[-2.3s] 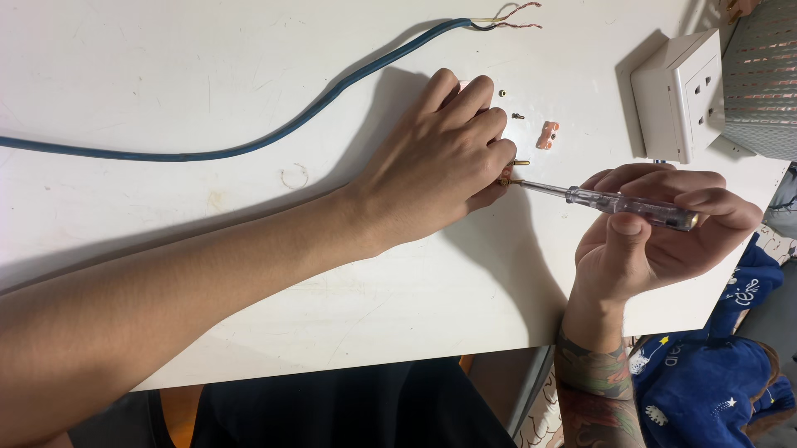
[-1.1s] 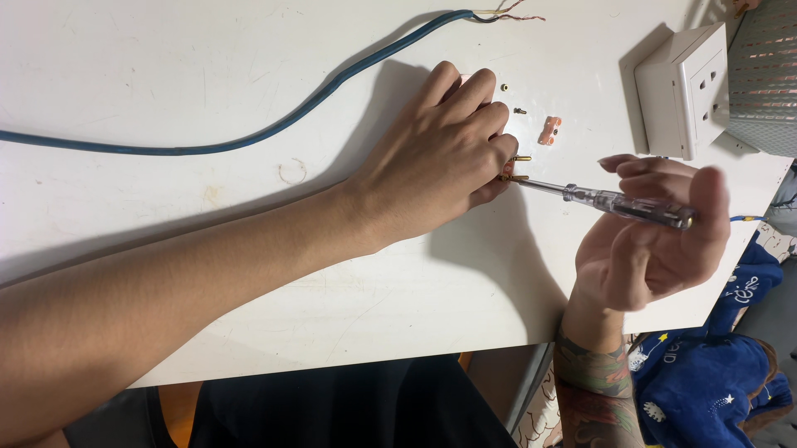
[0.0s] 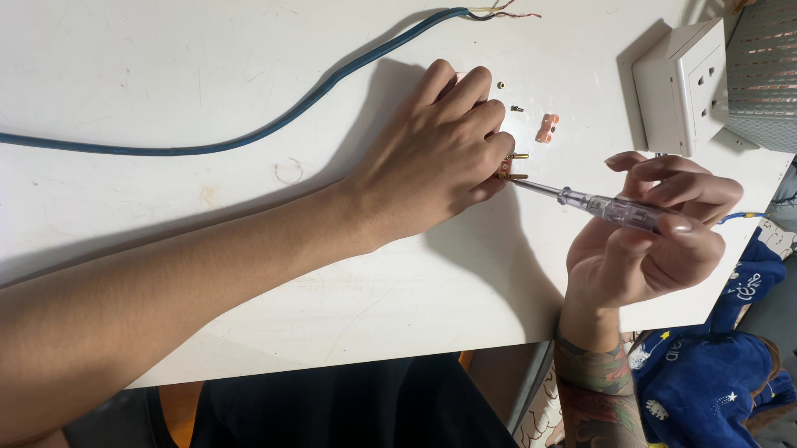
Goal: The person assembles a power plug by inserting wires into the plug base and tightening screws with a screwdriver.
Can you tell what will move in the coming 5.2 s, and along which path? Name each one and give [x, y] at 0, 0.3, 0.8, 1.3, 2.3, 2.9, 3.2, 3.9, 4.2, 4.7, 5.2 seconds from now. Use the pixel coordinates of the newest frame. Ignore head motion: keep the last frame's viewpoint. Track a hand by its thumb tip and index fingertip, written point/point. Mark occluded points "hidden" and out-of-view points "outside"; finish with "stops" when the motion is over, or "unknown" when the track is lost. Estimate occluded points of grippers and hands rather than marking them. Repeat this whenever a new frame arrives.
clear-handled tester screwdriver: [598, 205] [596, 201] [597, 201] [601, 197] [646, 138] [605, 123] stops
blue cable with stripped wire ends: [265, 132] [265, 132] [265, 132] [265, 132] [265, 132] [74, 138] [63, 112] [165, 171] [167, 168] [141, 157] [123, 163]
left hand: [501, 161]/[475, 160] [499, 157]/[475, 159] [500, 161]/[476, 157] [500, 161]/[475, 154] [500, 198]/[534, 122] [489, 37]/outside [477, 38]/[469, 7] [588, 183]/[612, 160] [598, 198]/[604, 173] [584, 195]/[559, 178] [591, 193]/[579, 176]
right hand: [642, 235]/[666, 223] [653, 223]/[709, 198] [635, 225]/[717, 191] [644, 223]/[728, 179] [654, 169]/[693, 151] [608, 158]/[650, 130] [623, 111]/[656, 86] [590, 182]/[621, 141] [597, 175]/[598, 156] [580, 190]/[577, 180] [547, 214]/[567, 189]

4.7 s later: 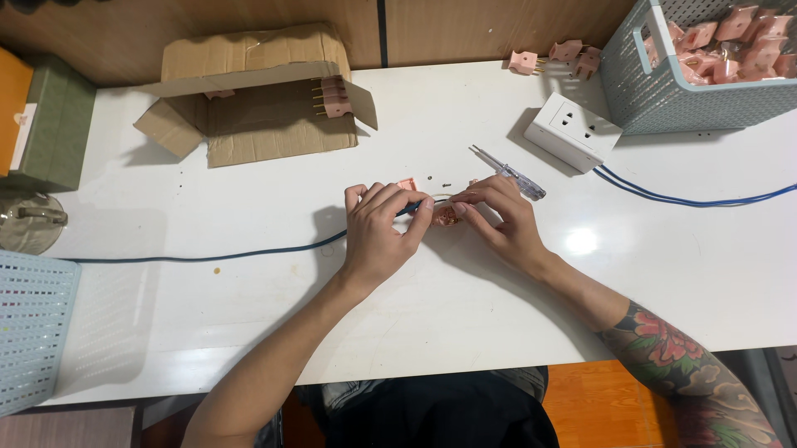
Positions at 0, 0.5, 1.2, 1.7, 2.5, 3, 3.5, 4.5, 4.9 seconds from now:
blue cable with stripped wire ends: [268, 251] [256, 255] [254, 240] [259, 239] [245, 242] [224, 248] [244, 239] [249, 247] [250, 250]
left hand: [431, 202]/[428, 201] [425, 198]/[424, 195] [438, 220]/[436, 230] [435, 220]/[432, 229] [419, 223]/[411, 231] [399, 222]/[384, 231] [434, 219]/[435, 219] [429, 215]/[429, 216] [439, 231]/[434, 205]
right hand: [457, 205]/[455, 202] [444, 223]/[445, 207] [469, 198]/[462, 199] [463, 206]/[463, 204] [461, 208]/[468, 208] [451, 215]/[453, 209] [447, 215]/[452, 209] [465, 199]/[463, 191] [458, 207]/[457, 200]

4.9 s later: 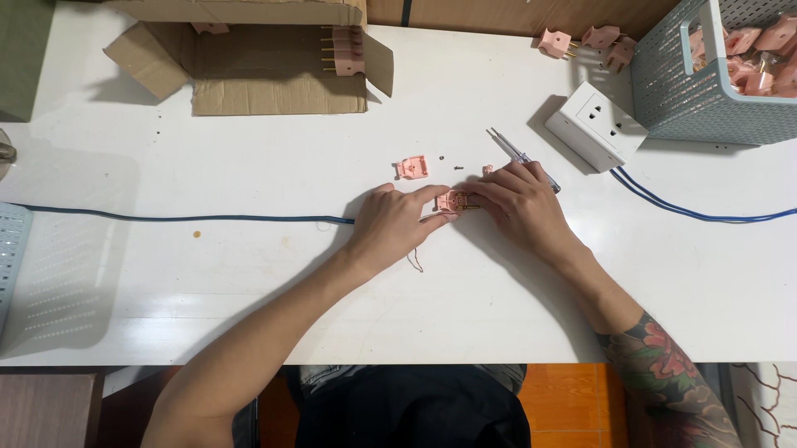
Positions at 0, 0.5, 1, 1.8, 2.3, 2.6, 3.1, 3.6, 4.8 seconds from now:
left hand: [446, 219]/[443, 190] [446, 209]/[444, 188] [452, 203]/[450, 210] [457, 212]/[458, 211] [455, 215]/[458, 213] [454, 222]/[459, 221] [457, 206]/[460, 202] [454, 208]/[461, 209] [456, 209]/[460, 220]
right hand: [470, 196]/[469, 187] [472, 199]/[468, 189] [469, 204]/[461, 197] [469, 203]/[466, 197] [470, 206]/[468, 193] [469, 213]/[467, 210] [464, 217]/[470, 190] [469, 205]/[465, 198] [479, 205]/[478, 195]

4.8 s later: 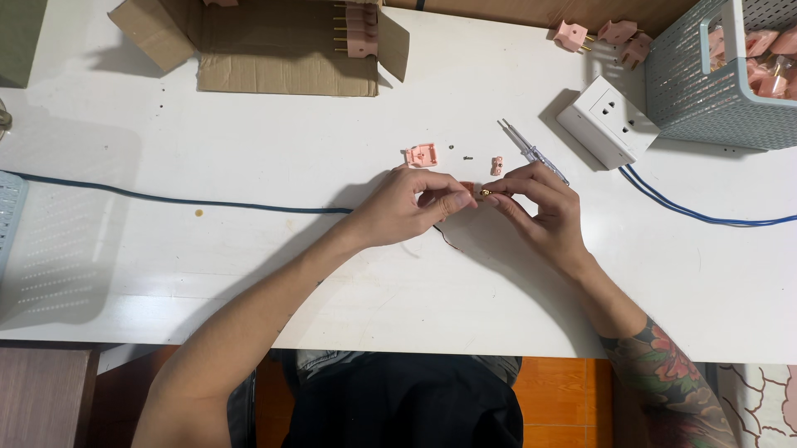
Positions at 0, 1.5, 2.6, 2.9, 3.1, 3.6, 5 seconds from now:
left hand: [468, 197]/[471, 209] [458, 205]/[466, 202] [459, 200]/[463, 197] [463, 194]/[465, 193] [462, 198]/[463, 196] [462, 204]/[461, 201] [459, 204]/[459, 204]
right hand: [489, 195]/[489, 185] [483, 198]/[479, 196] [481, 192]/[481, 185] [486, 183]/[486, 175] [485, 186]/[491, 172] [472, 203]/[476, 198] [478, 206]/[482, 200]

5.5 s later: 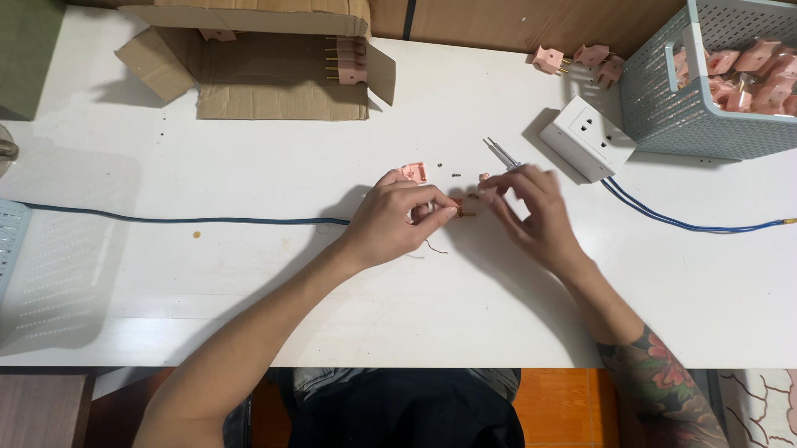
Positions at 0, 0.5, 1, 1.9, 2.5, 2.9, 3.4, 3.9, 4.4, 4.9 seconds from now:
blue cable with stripped wire ends: [239, 220] [238, 219] [242, 231] [243, 236] stops
brass plug pin: [473, 195] [472, 195] [465, 209] [477, 188] [466, 204] [464, 214] [474, 196] [465, 207] stops
right hand: [482, 197]/[479, 185] [476, 199]/[479, 190] [467, 213]/[468, 206] [483, 190]/[481, 189] [469, 214]/[468, 198] [463, 219]/[464, 210] [474, 201]/[477, 194] [470, 212]/[473, 205] stops

